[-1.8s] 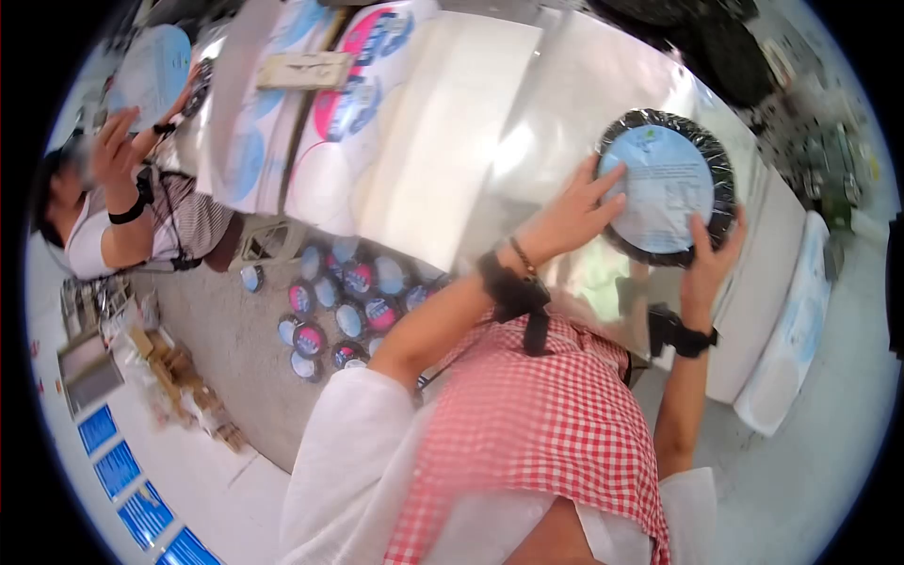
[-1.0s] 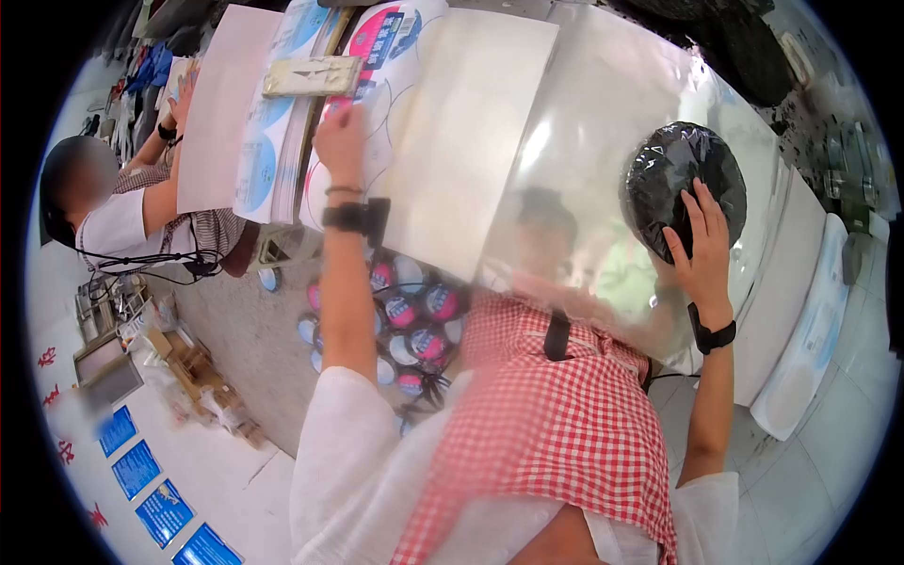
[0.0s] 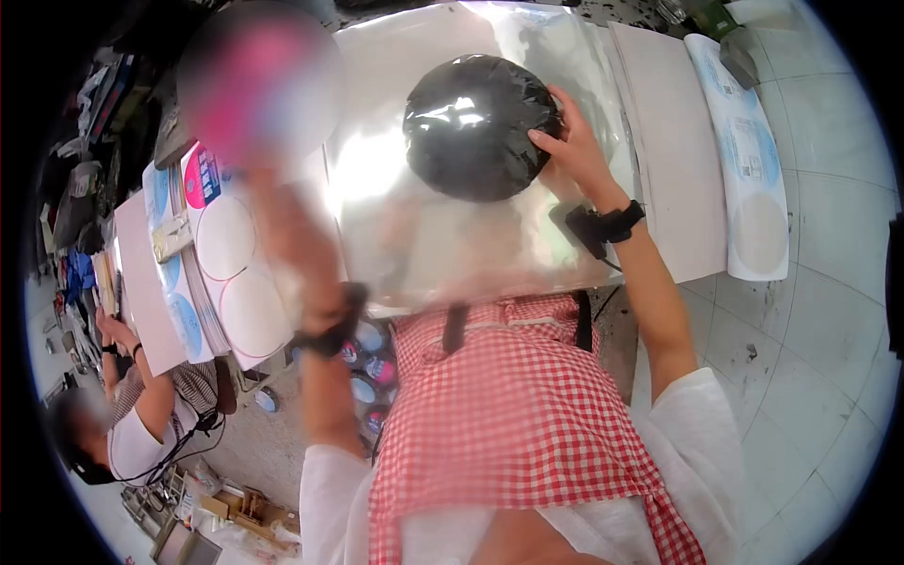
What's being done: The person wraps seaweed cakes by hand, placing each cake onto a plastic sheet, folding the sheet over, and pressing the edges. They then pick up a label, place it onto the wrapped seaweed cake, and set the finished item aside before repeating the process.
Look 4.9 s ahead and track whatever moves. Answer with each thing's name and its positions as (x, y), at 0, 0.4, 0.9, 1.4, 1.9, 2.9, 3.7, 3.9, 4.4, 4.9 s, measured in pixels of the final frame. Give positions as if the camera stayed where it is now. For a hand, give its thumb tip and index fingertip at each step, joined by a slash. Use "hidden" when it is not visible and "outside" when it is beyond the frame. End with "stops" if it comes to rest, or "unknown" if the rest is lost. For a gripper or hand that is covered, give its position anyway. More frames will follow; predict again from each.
wrapped seaweed cake with blue label: (482, 127) (485, 126) (450, 148) hidden hidden hidden hidden hidden hidden hidden
round pink and blue label: (261, 85) (495, 120) (456, 147) hidden hidden hidden hidden hidden hidden hidden
round dark seaweed cake: hidden hidden hidden outside outside (478, 129) (477, 149) (479, 148) (471, 131) (472, 128)
clear plastic wrapping sheet: hidden hidden hidden (477, 163) (477, 163) (477, 163) (477, 167) (478, 152) (470, 134) (470, 140)
left hand: (283, 196)/(266, 163) (483, 175)/(494, 141) (397, 136)/(384, 111) (356, 396)/(358, 354) (443, 131)/(436, 103) (426, 264)/(432, 231) (406, 198)/(408, 199) (471, 186)/(439, 165) (481, 169)/(451, 133) (474, 151)/(461, 130)
right hand: (530, 134)/(545, 89) (539, 135)/(545, 90) (526, 160)/(518, 109) outside outside (469, 197)/(463, 150) (491, 210)/(486, 196) (504, 195)/(509, 184) (492, 170)/(491, 138) (478, 152)/(490, 137)

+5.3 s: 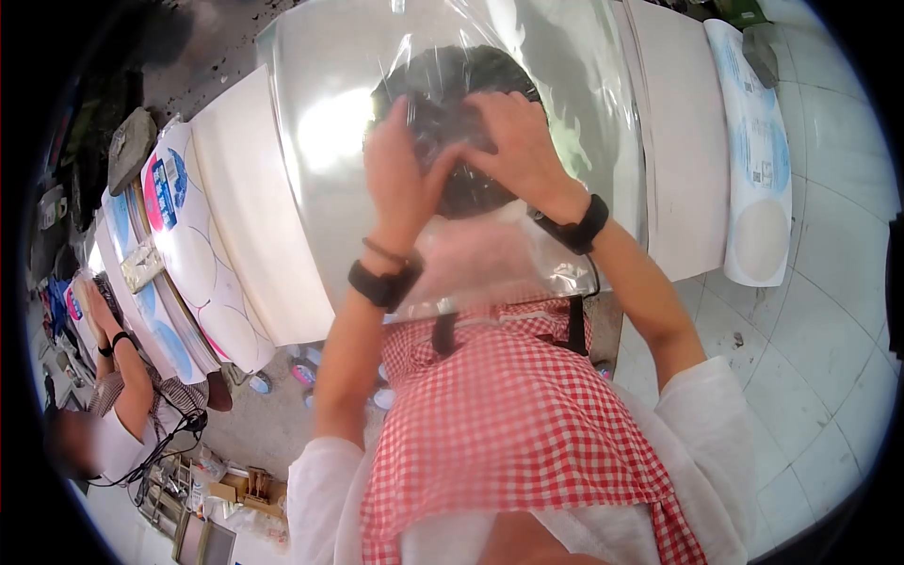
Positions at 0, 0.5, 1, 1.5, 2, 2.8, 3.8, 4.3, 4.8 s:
clear plastic wrapping sheet: (458, 124) (455, 127) (454, 134) (415, 123) (397, 115) (402, 110) (427, 117) (451, 127) (466, 136)
round light blue label: (759, 155) (759, 155) (759, 155) (759, 155) (759, 155) (764, 151) (710, 110) (460, 117) (458, 129)
left hand: (460, 146)/(421, 117) (468, 133)/(434, 86) (472, 115)/(455, 65) (478, 116)/(473, 101) (466, 105)/(456, 106) (465, 103)/(457, 80) (470, 113)/(452, 92) (471, 149)/(454, 108) (395, 127)/(388, 79)
right hand: (462, 154)/(476, 106) (461, 145)/(455, 111) (460, 133)/(452, 100) (481, 140)/(490, 91) (738, 155)/(743, 154) (741, 159)/(744, 152) (661, 163)/(668, 124) (504, 171)/(470, 144) (424, 112)/(420, 65)

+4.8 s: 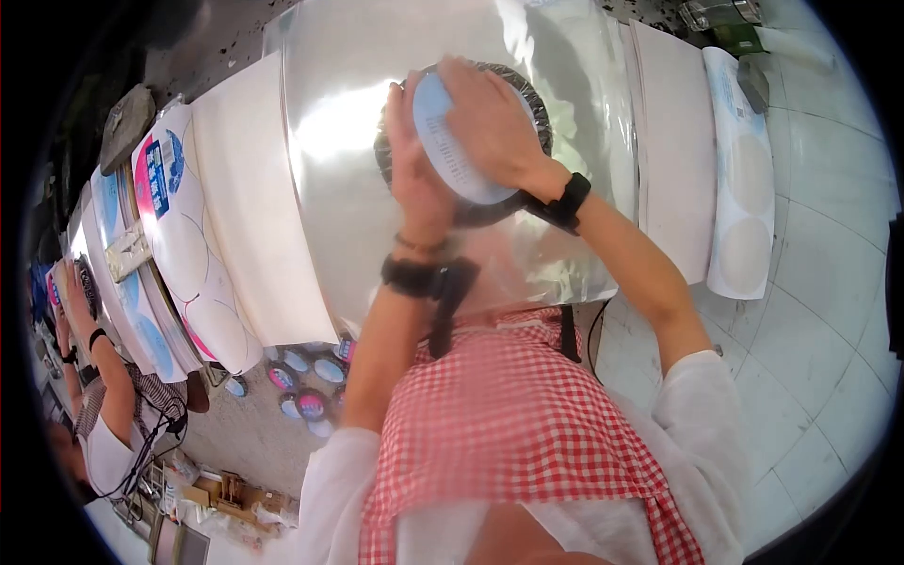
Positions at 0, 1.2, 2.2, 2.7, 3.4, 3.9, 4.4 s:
round dark seaweed cake: (463, 144) (474, 112) (479, 111) (489, 109) (494, 109) (355, 245) hidden
clear plastic wrapping sheet: (463, 144) (474, 112) (479, 111) (489, 109) (494, 109) (355, 245) hidden
round pink and blue label: (158, 172) (158, 172) (157, 173) hidden (494, 103) (346, 249) hidden
left hand: (419, 126)/(411, 79) (191, 162)/(183, 163) (182, 157)/(164, 162) (59, 303)/(48, 286) (496, 173)/(514, 131) (288, 221)/(280, 187) (350, 357)/(347, 306)
right hand: (441, 115)/(440, 70) (468, 212)/(443, 156) (512, 138)/(527, 76) (576, 112)/(595, 84) (561, 113)/(564, 71) (526, 179)/(485, 136) outside

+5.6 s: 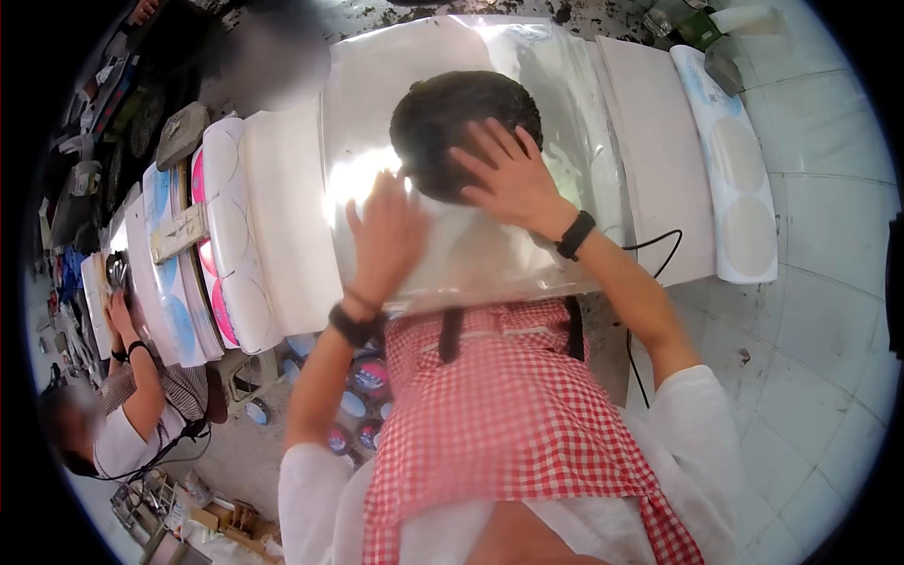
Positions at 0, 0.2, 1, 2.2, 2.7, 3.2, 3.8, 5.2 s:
clear plastic wrapping sheet: (473, 167) (473, 167) (472, 179) (467, 138) (465, 150) (465, 144) (466, 156) (428, 158)
left hand: (425, 214)/(405, 174) (444, 247)/(448, 211) (402, 275)/(399, 268) (475, 161)/(459, 123) (472, 159)/(460, 130) (470, 128)/(444, 105) (475, 140)/(454, 112) (474, 116)/(478, 106)
right hand: (468, 188)/(457, 149) (469, 180)/(458, 140) (464, 182)/(461, 144) (488, 162)/(480, 130) (482, 154)/(490, 126) (471, 139)/(474, 95) (468, 127)/(466, 97) (693, 85)/(700, 86)

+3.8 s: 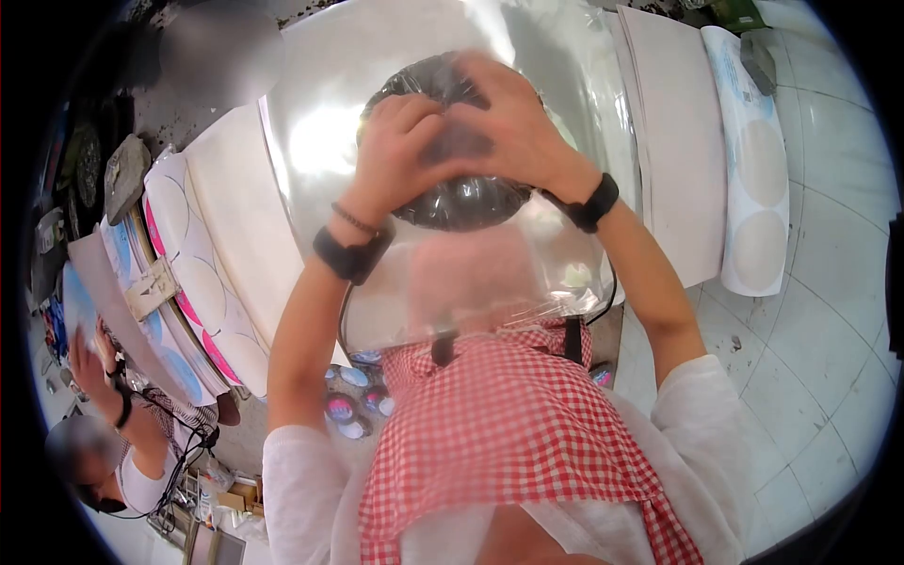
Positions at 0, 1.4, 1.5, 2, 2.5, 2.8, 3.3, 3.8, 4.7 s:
clear plastic wrapping sheet: (452, 141) (473, 138) (472, 138) (475, 136) (467, 140) (469, 140) (467, 141) (466, 144) (449, 155)
round light blue label: (743, 82) (743, 82) (743, 82) (745, 79) (742, 74) (737, 75) (734, 78) (809, 98) (443, 155)
left hand: (467, 164)/(438, 130) (465, 131)/(470, 117) (464, 131)/(469, 116) (463, 132)/(468, 116) (467, 131)/(470, 116) (470, 130)/(473, 116) (464, 129)/(467, 117) (469, 131)/(454, 93) (449, 140)/(427, 96)
right hand: (458, 150)/(453, 113) (725, 75)/(733, 76) (705, 78)/(730, 78) (722, 67)/(745, 73) (718, 86)/(731, 78) (725, 79)/(729, 78) (716, 81)/(722, 78) (833, 113)/(833, 123) (452, 148)/(446, 89)

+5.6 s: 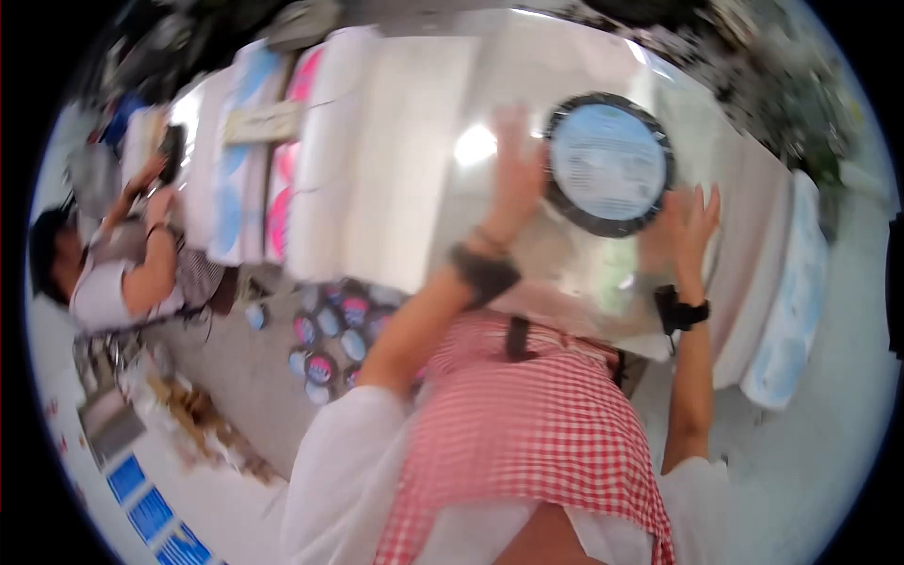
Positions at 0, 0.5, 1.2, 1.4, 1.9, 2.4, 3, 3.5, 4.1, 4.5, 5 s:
round dark seaweed cake: (607, 165) (615, 148) (606, 154) (610, 153) (614, 157) (626, 155) (615, 149) (592, 159) hidden hidden hidden
clear plastic wrapping sheet: (607, 165) (615, 148) (606, 154) (610, 153) (614, 157) (626, 155) (615, 149) (592, 159) hidden hidden hidden
round pink and blue label: hidden (293, 225) (293, 225) (295, 223) (295, 223) (97, 296) (624, 146) (594, 157) hidden hidden hidden
round dark seaweed cake: outside outside outside outside hidden hidden hidden hidden outside outside (605, 185)
left hand: (547, 147)/(529, 112) (363, 173)/(360, 167) (324, 228)/(313, 222) (308, 230)/(304, 226) (298, 228)/(297, 226) (114, 305)/(120, 291) (594, 178)/(619, 160) (564, 124)/(548, 106) (447, 304)/(458, 262) (541, 103)/(531, 73) (567, 172)/(543, 134)
right hand: (659, 199)/(698, 185) (599, 215)/(595, 175) (596, 209)/(592, 174) (599, 210)/(593, 175) (598, 212)/(596, 175) (661, 191)/(685, 159) (652, 189)/(676, 152) (644, 214)/(651, 162) outside (678, 13)/(713, 31) (661, 210)/(659, 199)

